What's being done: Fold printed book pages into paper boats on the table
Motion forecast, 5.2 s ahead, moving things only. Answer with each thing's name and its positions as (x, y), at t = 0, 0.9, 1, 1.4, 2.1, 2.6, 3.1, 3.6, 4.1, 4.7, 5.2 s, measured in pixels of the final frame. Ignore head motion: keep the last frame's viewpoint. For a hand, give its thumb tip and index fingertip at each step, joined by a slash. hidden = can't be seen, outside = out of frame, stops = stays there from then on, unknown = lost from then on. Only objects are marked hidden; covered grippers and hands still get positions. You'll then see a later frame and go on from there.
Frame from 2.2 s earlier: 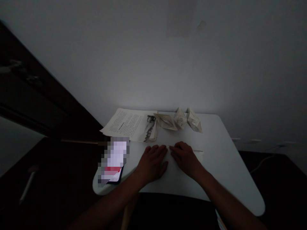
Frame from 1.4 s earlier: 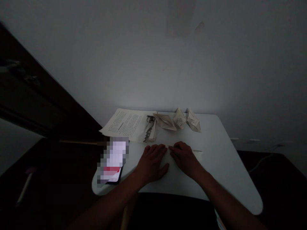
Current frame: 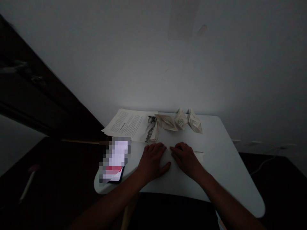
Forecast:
left hand: (169, 164)/(167, 149) (168, 164)/(170, 154) (168, 164)/(170, 153) (169, 164)/(168, 150) (168, 166)/(169, 151) (170, 170)/(170, 154) (170, 169)/(168, 154) (170, 168)/(168, 153) (189, 170)/(188, 159) (190, 163)/(190, 160) (188, 159)/(188, 159)
right hand: (174, 154)/(170, 149) (173, 154)/(170, 149) (173, 154)/(170, 149) (173, 154)/(169, 149) (172, 151)/(168, 147) (177, 148)/(171, 146) (199, 155)/(194, 153) (194, 155)/(194, 152) stops

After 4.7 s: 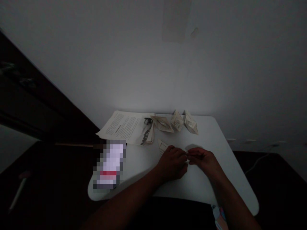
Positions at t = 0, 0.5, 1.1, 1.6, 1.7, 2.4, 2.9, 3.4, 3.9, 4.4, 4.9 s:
folded printed book page: (171, 155) (170, 155) (174, 152) (173, 159) (174, 159) (175, 161) (176, 161) (178, 160) (180, 162) (179, 161) (176, 154)
left hand: (186, 165)/(187, 162) (184, 161)/(184, 161) (185, 145)/(184, 138) (184, 146)/(181, 152) (184, 146)/(180, 152) (182, 146)/(178, 152) (181, 144)/(179, 150) (182, 144)/(179, 150) (185, 148)/(182, 153) (184, 147)/(180, 152) (175, 136)/(175, 140)
right hand: (188, 157)/(189, 153) (189, 156)/(189, 152) (191, 143)/(195, 140) (185, 146)/(190, 145) (185, 146)/(188, 143) (183, 147)/(188, 155) (185, 148)/(185, 151) (185, 148)/(187, 150) (187, 149)/(191, 150) (189, 144)/(189, 146) (183, 149)/(184, 153)

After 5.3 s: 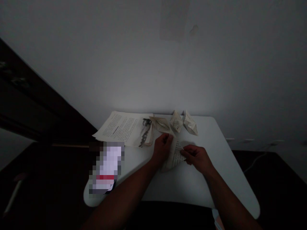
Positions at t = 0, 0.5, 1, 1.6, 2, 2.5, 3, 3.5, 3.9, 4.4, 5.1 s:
folded printed book page: (175, 154) (175, 154) (180, 147) (180, 148) (179, 147) (180, 150) (180, 154) (180, 146) (181, 142) (184, 144) (185, 139)
left hand: (172, 136)/(173, 140) (172, 136)/(173, 140) (173, 143)/(175, 142) (176, 143)/(176, 143) (177, 144)/(177, 141) (174, 144)/(177, 143) (173, 147)/(179, 146) (175, 142)/(177, 142) (175, 140)/(174, 142) (178, 145)/(178, 145) (180, 145)/(179, 148)
right hand: (181, 151)/(182, 153) (183, 150)/(182, 150) (190, 145)/(188, 145) (189, 145)/(187, 145) (188, 148)/(185, 145) (192, 148)/(189, 144) (192, 150)/(189, 148) (191, 147)/(187, 142) (191, 146)/(189, 145) (192, 148)/(190, 146) (193, 147)/(192, 148)

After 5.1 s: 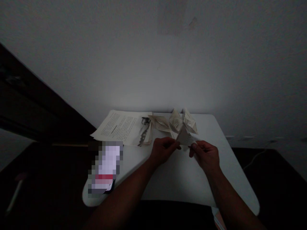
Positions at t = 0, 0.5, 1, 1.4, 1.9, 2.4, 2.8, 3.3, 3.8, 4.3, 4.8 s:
folded printed book page: (184, 138) (186, 139) (184, 147) (181, 149) (180, 146) (178, 144) (177, 145) (178, 148) (179, 150) (179, 150) (185, 146)
left hand: (179, 143)/(178, 147) (180, 149)/(177, 150) (181, 156)/(181, 151) (176, 146)/(178, 149) (174, 140)/(176, 140) (181, 147)/(182, 141) (174, 148)/(180, 133) (174, 148)/(181, 134) (171, 147)/(180, 135) (173, 145)/(181, 136) (183, 161)/(181, 134)
right hand: (192, 145)/(191, 147) (195, 141)/(191, 139) (191, 143)/(188, 150) (190, 144)/(187, 150) (192, 143)/(190, 148) (188, 145)/(186, 137) (179, 157)/(182, 141) (183, 152)/(182, 144) (185, 150)/(184, 145) (187, 149)/(185, 145) (189, 146)/(187, 143)

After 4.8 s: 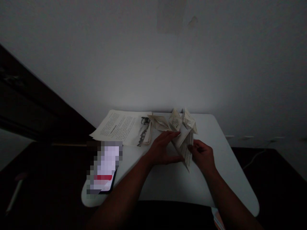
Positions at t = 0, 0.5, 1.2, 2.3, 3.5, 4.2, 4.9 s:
folded printed book page: (184, 146) (185, 147) (183, 143) (183, 147) (179, 150) (183, 161) (181, 145)
left hand: (183, 161)/(181, 134) (182, 159)/(181, 137) (183, 153)/(179, 140) (185, 157)/(180, 138) (178, 145)/(177, 144) (181, 146)/(178, 154) (169, 136)/(169, 137)
right hand: (189, 146)/(187, 143) (188, 147)/(185, 143) (198, 143)/(189, 141) (198, 143)/(195, 136) (189, 144)/(188, 140) (185, 147)/(184, 145) (195, 155)/(196, 130)

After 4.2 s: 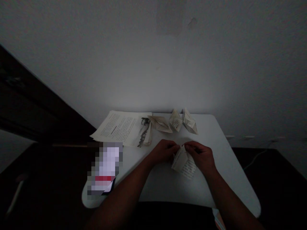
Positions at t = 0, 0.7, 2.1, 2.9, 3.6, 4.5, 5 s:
folded printed book page: (184, 162) (182, 145) (182, 147) (181, 142) (183, 143) (184, 143) (187, 139)
left hand: (181, 147)/(178, 155) (169, 136)/(169, 137) (179, 144)/(180, 144) (176, 139)/(176, 141) (173, 136)/(174, 138) (175, 139)/(174, 144) (175, 140)/(175, 146)
right hand: (186, 147)/(185, 146) (195, 156)/(196, 131) (178, 152)/(185, 134) (177, 151)/(188, 132) (184, 146)/(185, 144) (185, 145)/(186, 145) (190, 144)/(189, 140)

